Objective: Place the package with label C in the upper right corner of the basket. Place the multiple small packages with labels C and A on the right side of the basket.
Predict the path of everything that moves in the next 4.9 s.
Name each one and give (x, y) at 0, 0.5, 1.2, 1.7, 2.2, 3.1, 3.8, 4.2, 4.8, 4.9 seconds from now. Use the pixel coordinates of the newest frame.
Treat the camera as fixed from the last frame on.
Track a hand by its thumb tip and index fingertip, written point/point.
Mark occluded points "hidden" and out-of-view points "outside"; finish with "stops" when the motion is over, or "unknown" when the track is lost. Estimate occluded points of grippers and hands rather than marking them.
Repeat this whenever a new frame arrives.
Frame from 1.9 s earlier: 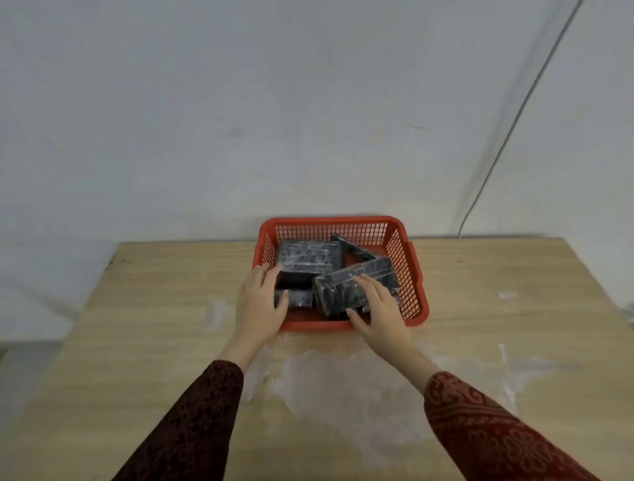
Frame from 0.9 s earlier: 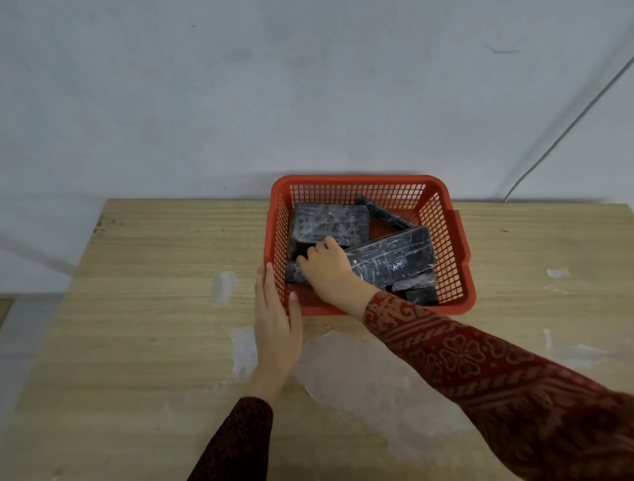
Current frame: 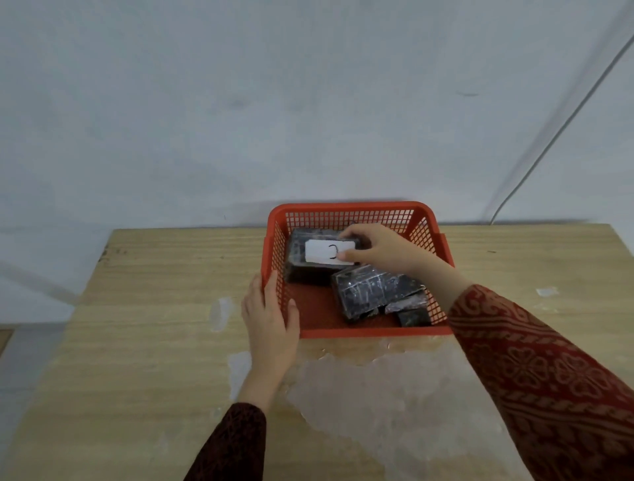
small flat black package labeled C: (331, 251) (406, 215) (387, 238) stops
long flat black package labeled A: (377, 288) (377, 288) (377, 288) (377, 288) (377, 288) (390, 262) (359, 401) (352, 392) (345, 387) (345, 387)
left hand: (289, 297)/(276, 270) (290, 270)/(285, 247) (289, 270)/(285, 248) (290, 270)/(285, 249) (298, 269)/(296, 251) (402, 275)/(389, 228) (369, 411)/(371, 354) (356, 388)/(358, 345) (351, 284)/(347, 254) (350, 288)/(348, 254)
right hand: (341, 254)/(339, 246) (405, 216)/(410, 207) (391, 238)/(382, 227) (385, 237)/(380, 235) (394, 257)/(393, 239) (434, 308)/(438, 282) (432, 309)/(427, 296) (429, 308)/(428, 295) (392, 262)/(395, 243) (389, 263)/(392, 245)

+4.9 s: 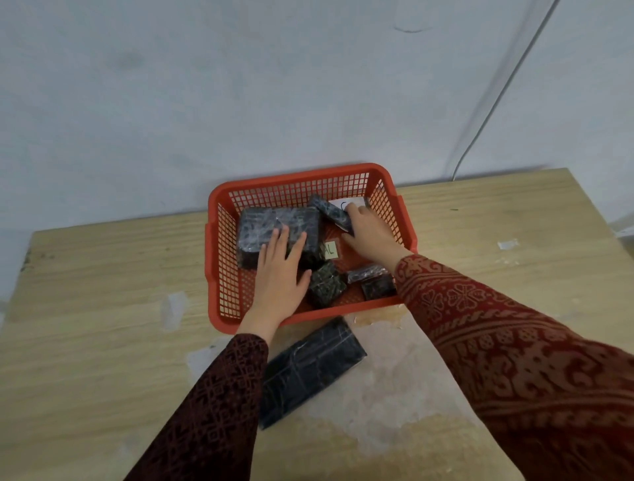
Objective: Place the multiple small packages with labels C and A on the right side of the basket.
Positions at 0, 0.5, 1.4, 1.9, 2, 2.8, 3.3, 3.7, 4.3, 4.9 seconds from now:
small chunky black package labeled C: (326, 284) (326, 284) (326, 284) (320, 281) (336, 262) (358, 232) (350, 230) stops
small slim black package labeled A: (367, 273) (367, 273) (367, 273) (367, 273) (367, 273) (367, 273) (367, 273) (367, 273) (358, 269) (353, 260)
long thin black package labeled B: (339, 216) (375, 260) (391, 382) stops
left hand: (308, 267)/(301, 230) (304, 272)/(301, 246) (288, 308)/(284, 320) (289, 305)/(286, 318) (289, 305)/(287, 317) (288, 307)/(287, 318) (294, 309)/(288, 318) stops
right hand: (348, 233)/(351, 214) (379, 284)/(385, 274) (340, 287)/(339, 278) (303, 284)/(336, 247) (315, 260)/(333, 256) (368, 232)/(354, 210) (357, 243)/(345, 207) (356, 254)/(347, 223) (366, 268)/(361, 259) (358, 257)/(360, 251)

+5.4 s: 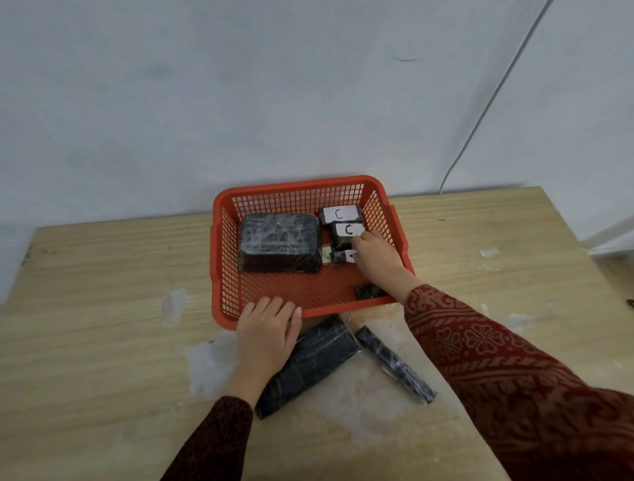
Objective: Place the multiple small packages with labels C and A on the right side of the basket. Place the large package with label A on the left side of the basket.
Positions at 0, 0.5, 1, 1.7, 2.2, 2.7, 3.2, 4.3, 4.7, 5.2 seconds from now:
small square black package labeled A: (369, 292) (367, 290) (366, 268) stops
large thick black package labeled A: (279, 240) (279, 240) (279, 240) (279, 240) (279, 240) (280, 240) (303, 238) (304, 319) (306, 291) (314, 322)
left hand: (294, 305)/(289, 317) (293, 306)/(289, 317) (294, 306)/(288, 317) (293, 307)/(287, 316) (295, 307)/(289, 317) (264, 250)/(244, 237) (251, 239)/(245, 221) (266, 310)/(253, 277) (291, 311)/(250, 266) (295, 323)/(293, 289)
right hand: (361, 252)/(359, 246) (371, 292)/(359, 275) (358, 270)/(360, 263) (372, 271)/(368, 268) (364, 273)/(364, 265) (304, 275)/(313, 232) (335, 264)/(344, 207) (345, 321)/(345, 268) (339, 299)/(336, 276) (340, 314)/(345, 252)

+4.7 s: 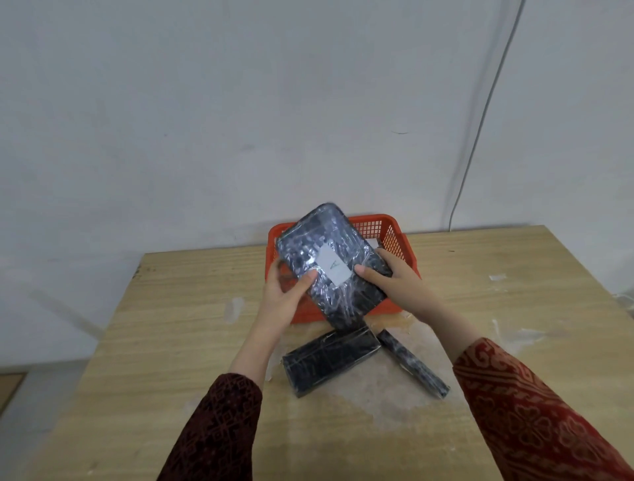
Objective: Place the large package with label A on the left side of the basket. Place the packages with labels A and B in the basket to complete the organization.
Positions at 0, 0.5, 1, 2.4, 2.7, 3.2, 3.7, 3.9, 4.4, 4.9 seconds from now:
large thick black package labeled A: (333, 266) (338, 282) (325, 281) (317, 247) stops
long flat black package labeled A: (331, 359) (331, 359) (331, 359) (331, 359) (331, 359) (331, 359) (325, 351) (331, 327) (349, 309) (343, 360)
left hand: (323, 271)/(297, 255) (326, 284)/(325, 260) (292, 273)/(295, 272) (310, 258)/(296, 247) (309, 261)/(295, 247) (303, 310)/(307, 304) (286, 356)/(295, 353) (271, 319)/(291, 317) (309, 315)/(291, 290) (324, 305)/(322, 291)
right hand: (354, 270)/(353, 261) (354, 272)/(359, 244) (356, 273)/(361, 272) (336, 268)/(339, 249) (332, 281)/(337, 249) (359, 355)/(356, 335) (360, 368)/(355, 335) (365, 337)/(363, 308) (389, 294)/(388, 290) (350, 325)/(343, 304)

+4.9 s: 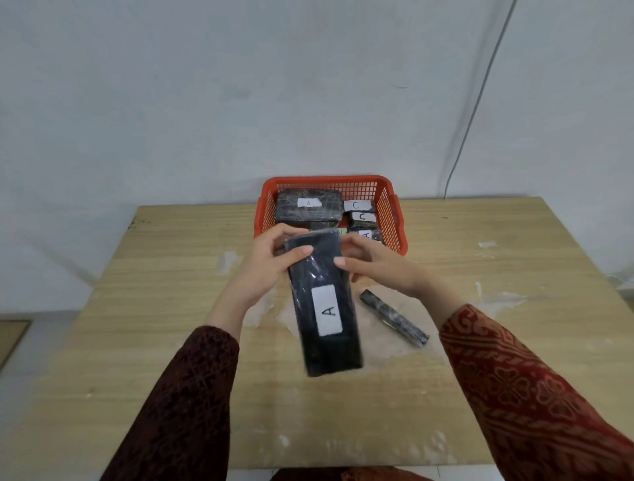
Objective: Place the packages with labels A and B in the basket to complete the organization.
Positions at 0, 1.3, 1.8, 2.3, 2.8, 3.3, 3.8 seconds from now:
long flat black package labeled A: (324, 303) (309, 239) stops
long thin black package labeled B: (394, 318) hidden hidden (393, 314) (385, 297) (327, 236) (335, 260)
left hand: (308, 249)/(308, 236) (304, 248)/(290, 237) (313, 247)/(288, 232) (370, 294)/(379, 283) (364, 294)/(365, 283) (305, 239)/(302, 231) (310, 259)/(309, 258)
right hand: (331, 268)/(328, 251) (335, 246)/(347, 235) (331, 242)/(339, 235) (394, 326)/(399, 308) (410, 305)/(409, 301) (351, 232)/(358, 228) (356, 258)/(367, 257)

